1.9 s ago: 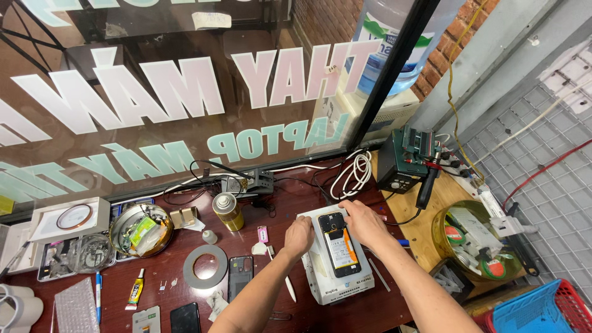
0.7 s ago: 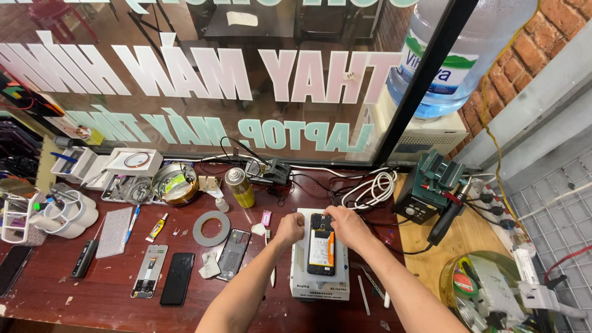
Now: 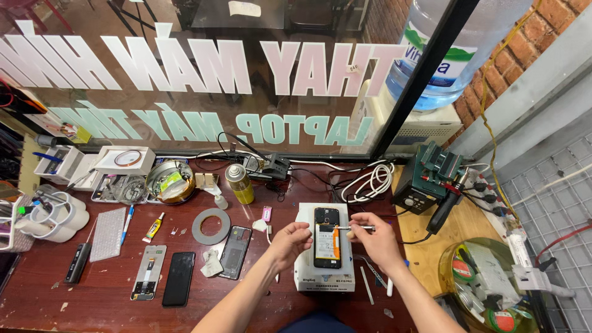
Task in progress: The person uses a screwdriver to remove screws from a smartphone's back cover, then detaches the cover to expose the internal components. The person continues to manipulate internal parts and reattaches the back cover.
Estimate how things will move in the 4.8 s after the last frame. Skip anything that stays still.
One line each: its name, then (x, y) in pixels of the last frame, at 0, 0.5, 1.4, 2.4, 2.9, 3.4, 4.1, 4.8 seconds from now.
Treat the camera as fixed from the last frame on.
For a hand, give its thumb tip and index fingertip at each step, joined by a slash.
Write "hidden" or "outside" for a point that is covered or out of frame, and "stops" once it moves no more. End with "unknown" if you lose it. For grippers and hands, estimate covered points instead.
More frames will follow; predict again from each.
silver precision screwdriver: (356, 228) (347, 237) (347, 246) hidden hidden hidden hidden hidden
left hand: (307, 231)/(307, 226) (314, 236)/(315, 232) (316, 243)/(317, 240) (314, 269)/(333, 245) (309, 258)/(315, 237) (299, 220)/(302, 213) (304, 214)/(307, 211) (301, 221)/(298, 214)
right hand: (354, 226)/(351, 219) (346, 236)/(344, 228) (345, 246)/(340, 235) (340, 248)/(333, 239) (332, 251)/(332, 242) stops

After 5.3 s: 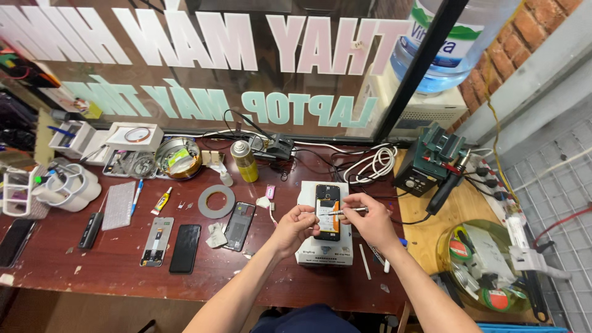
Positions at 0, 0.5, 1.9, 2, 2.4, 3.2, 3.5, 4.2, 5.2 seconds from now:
left hand: (311, 217)/(313, 211) (308, 217)/(309, 212) (303, 237)/(320, 213) (302, 238)/(320, 214) (302, 238)/(319, 213) (299, 236)/(316, 211) (300, 235)/(317, 212) (302, 225)/(305, 219) (309, 202)/(311, 201)
right hand: (345, 209)/(342, 203) (339, 210)/(336, 202) (324, 219)/(319, 210) (324, 219)/(320, 210) (323, 220)/(317, 212) (325, 220)/(321, 212) (323, 223)/(318, 215) (313, 222)/(313, 215) (313, 224)/(313, 219)

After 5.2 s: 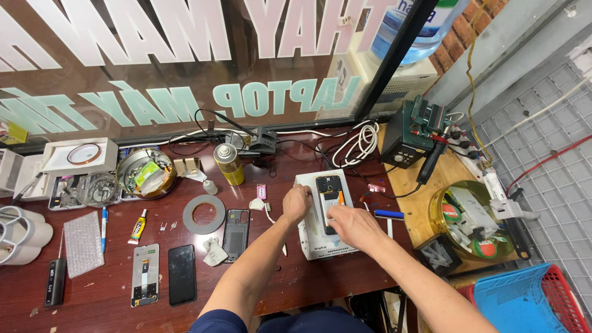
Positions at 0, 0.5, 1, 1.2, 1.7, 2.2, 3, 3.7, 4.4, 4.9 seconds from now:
silver precision screwdriver: hidden hidden (349, 202) (356, 206) (361, 210) (367, 214) hidden hidden hidden hidden
left hand: (309, 195)/(310, 194) (300, 197)/(299, 197) (314, 209)/(316, 204) (319, 210)/(322, 204) (325, 212)/(327, 207) (347, 227)/(354, 216) (339, 228)/(357, 209) (344, 236)/(347, 226) (344, 237)/(350, 226) (347, 238)/(352, 227)
right hand: (331, 222)/(331, 216) (327, 220)/(327, 213) (346, 203)/(345, 194) (353, 206)/(352, 195) (359, 211)/(357, 199) (368, 214)/(363, 202) (361, 215)/(359, 208) stops

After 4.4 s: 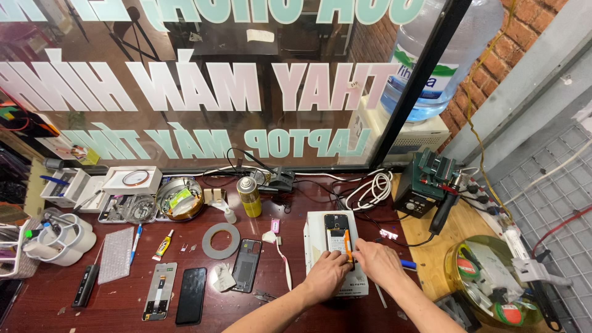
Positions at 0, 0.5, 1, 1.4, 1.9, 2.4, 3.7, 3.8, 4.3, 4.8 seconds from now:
silver precision screwdriver: hidden hidden (358, 252) (367, 256) (362, 256) (367, 265) (376, 259) stops
left hand: (343, 276)/(349, 266) (344, 276)/(351, 266) (310, 251)/(311, 247) (313, 260)/(315, 255) (310, 249)/(311, 246) (317, 243)/(316, 242) (317, 242)/(318, 240) (316, 243)/(317, 240) (317, 241)/(318, 238) (310, 241)/(309, 239)
right hand: (357, 254)/(359, 248) (359, 254)/(355, 245) (359, 253)/(357, 245) (365, 254)/(364, 247) (361, 255)/(361, 251) (364, 263)/(365, 259) (376, 258)/(375, 254) (376, 257)/(375, 253) (376, 256)/(376, 253) (372, 254)/(371, 249)

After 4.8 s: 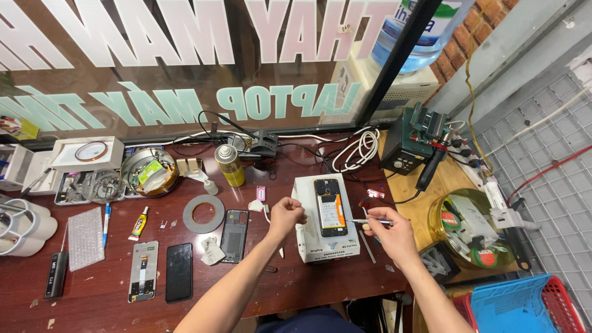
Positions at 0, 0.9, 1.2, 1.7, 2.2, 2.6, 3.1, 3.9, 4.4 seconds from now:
silver precision screwdriver: (372, 221) (354, 218) (352, 218) (339, 221) hidden hidden hidden hidden hidden
left hand: (303, 208)/(301, 206) (317, 216)/(318, 214) (329, 225)/(330, 223) (318, 240)/(337, 220) (318, 240)/(333, 220) (321, 241)/(335, 222) (325, 239)/(331, 220) (327, 240)/(335, 217) (304, 215)/(303, 202)
right hand: (370, 218)/(368, 213) (351, 214)/(349, 209) (354, 220)/(348, 210) (344, 225)/(337, 215) (344, 227)/(336, 219) (337, 229)/(332, 222) (332, 226)/(337, 221) (338, 229)/(341, 220) (339, 227)/(335, 216)

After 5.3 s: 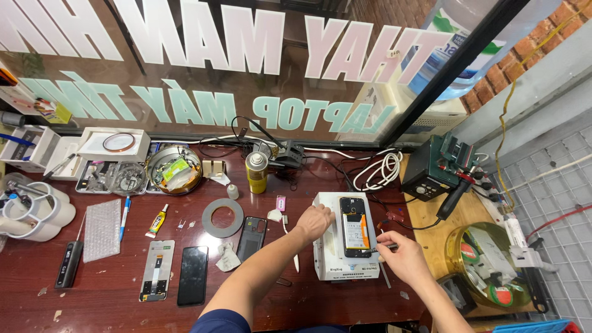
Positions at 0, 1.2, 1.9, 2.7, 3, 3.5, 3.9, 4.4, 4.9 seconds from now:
silver precision screwdriver: (386, 247) (381, 233) (385, 236) hidden hidden hidden hidden hidden hidden
left hand: (325, 221)/(327, 217) (339, 223)/(342, 222) (347, 231)/(348, 228) (343, 256)/(368, 233) (342, 258)/(364, 236) (349, 257)/(359, 234) (348, 256)/(356, 240) stops
right hand: (379, 247)/(378, 240) (380, 233)/(380, 221) (385, 241)/(383, 221) (375, 243)/(368, 229) (373, 246)/(365, 233) (367, 245)/(370, 239) (367, 243)/(364, 232) (362, 243)/(367, 238) (369, 243)/(369, 237)

